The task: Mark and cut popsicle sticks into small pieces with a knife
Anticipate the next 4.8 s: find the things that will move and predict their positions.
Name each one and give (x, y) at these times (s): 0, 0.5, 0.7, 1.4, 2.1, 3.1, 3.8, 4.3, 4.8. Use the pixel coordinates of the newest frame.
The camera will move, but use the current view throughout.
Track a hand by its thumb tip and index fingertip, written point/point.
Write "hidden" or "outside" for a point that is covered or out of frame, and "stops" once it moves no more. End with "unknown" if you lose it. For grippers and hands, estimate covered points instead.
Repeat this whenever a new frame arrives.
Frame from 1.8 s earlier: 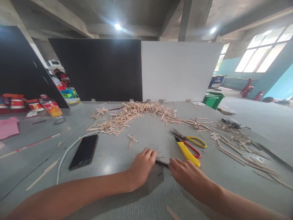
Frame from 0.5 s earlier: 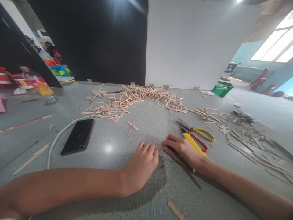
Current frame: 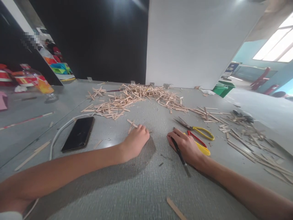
black pen: (178, 151) (178, 150) (179, 148) (191, 145) (188, 147) (186, 148) (187, 149) (185, 158) (185, 159)
left hand: (135, 140)/(143, 140) (150, 180)/(151, 187) (147, 143)/(148, 147) (160, 156)/(161, 159) (143, 164)/(151, 157) unknown
right hand: (173, 137)/(170, 143) (172, 137)/(170, 141) (172, 135)/(170, 140) (180, 128)/(177, 132) (177, 130)/(175, 134) (176, 133)/(174, 137) (176, 131)/(174, 136) (175, 138)/(171, 142) (174, 139)/(170, 144)

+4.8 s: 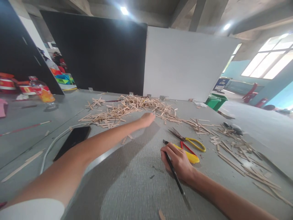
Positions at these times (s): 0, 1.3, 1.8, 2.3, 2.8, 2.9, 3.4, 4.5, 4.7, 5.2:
black pen: (174, 171) (176, 166) (179, 168) (169, 159) (169, 163) (168, 162) (168, 162) (168, 162) (168, 162) (174, 151)
wooden popsicle stick: (154, 113) hidden (154, 168) (151, 167) stops
left hand: (158, 125)/(157, 121) (145, 165)/(153, 158) (148, 181)/(152, 169) (148, 182)/(152, 171) (150, 184)/(152, 173) (150, 184)/(152, 173) (150, 185)/(153, 173) stops
right hand: (165, 151)/(161, 156) (165, 148)/(163, 144) (163, 150)/(162, 152) (149, 163)/(157, 168) (150, 162)/(160, 169) (150, 162)/(159, 169) (149, 162)/(159, 169) (149, 162)/(158, 169) (149, 163)/(159, 170) (152, 151)/(159, 158)

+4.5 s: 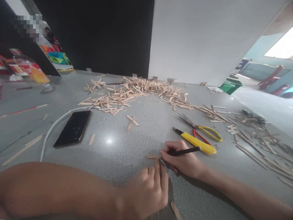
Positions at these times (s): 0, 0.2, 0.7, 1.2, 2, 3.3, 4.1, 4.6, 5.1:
black pen: (182, 153) (182, 153) (192, 142) (183, 152) (182, 152) stops
right hand: (159, 152)/(170, 160) (159, 153)/(170, 161) (163, 141)/(172, 148) (159, 152)/(170, 160) (159, 152)/(170, 159) (160, 152)/(173, 159) stops

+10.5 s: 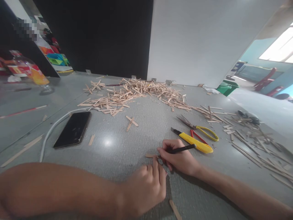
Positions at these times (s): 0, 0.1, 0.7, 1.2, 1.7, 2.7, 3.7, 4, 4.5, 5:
black pen: (179, 150) (179, 150) (178, 150) (178, 150) (178, 151) (182, 151) (204, 154) stops
yellow utility knife: (194, 142) (194, 142) (194, 142) (194, 142) (194, 142) (194, 142) (175, 141) (185, 127) (185, 128) (191, 140)
wooden popsicle stick: (157, 156) (158, 156) (157, 156) (157, 156) (157, 157) (159, 158) (163, 150) (162, 157) (169, 167) (165, 162)
left hand: (158, 175)/(160, 166) (158, 175)/(160, 166) (159, 175)/(161, 166) (158, 174)/(160, 166) (158, 174)/(160, 167) (162, 174)/(161, 167) (165, 176)/(171, 161) (162, 170)/(162, 159) (163, 174)/(165, 159) (163, 172)/(163, 162)
right hand: (156, 150)/(167, 158) (156, 150)/(167, 158) (156, 150)/(167, 158) (156, 150)/(167, 158) (156, 151)/(167, 159) (164, 141)/(163, 140) (174, 136)/(169, 138) (182, 128)/(180, 125) (180, 127)/(180, 124) (179, 145)/(184, 154)

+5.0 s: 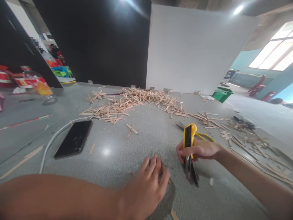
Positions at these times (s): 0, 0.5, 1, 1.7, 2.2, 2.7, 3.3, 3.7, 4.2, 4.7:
yellow utility knife: (189, 145) (191, 148) (202, 158) (200, 164) (204, 174) (206, 176) (208, 177) (205, 175) (203, 172) (208, 178)
left hand: (163, 180)/(164, 169) (164, 181)/(165, 168) (164, 182)/(170, 169) (164, 182)/(170, 168) (164, 183)/(172, 176) (160, 178)/(169, 169) (164, 184)/(171, 177) (165, 184)/(171, 176) (164, 183)/(176, 177) (163, 180)/(172, 172)
right hand: (178, 152)/(183, 161) (169, 150)/(171, 155) (171, 155)/(173, 158) (170, 157)/(174, 166) (170, 159)/(177, 170) (171, 161)/(180, 172) (173, 162)/(180, 172) (171, 161)/(177, 170) (171, 158)/(179, 170) (173, 162)/(181, 172)

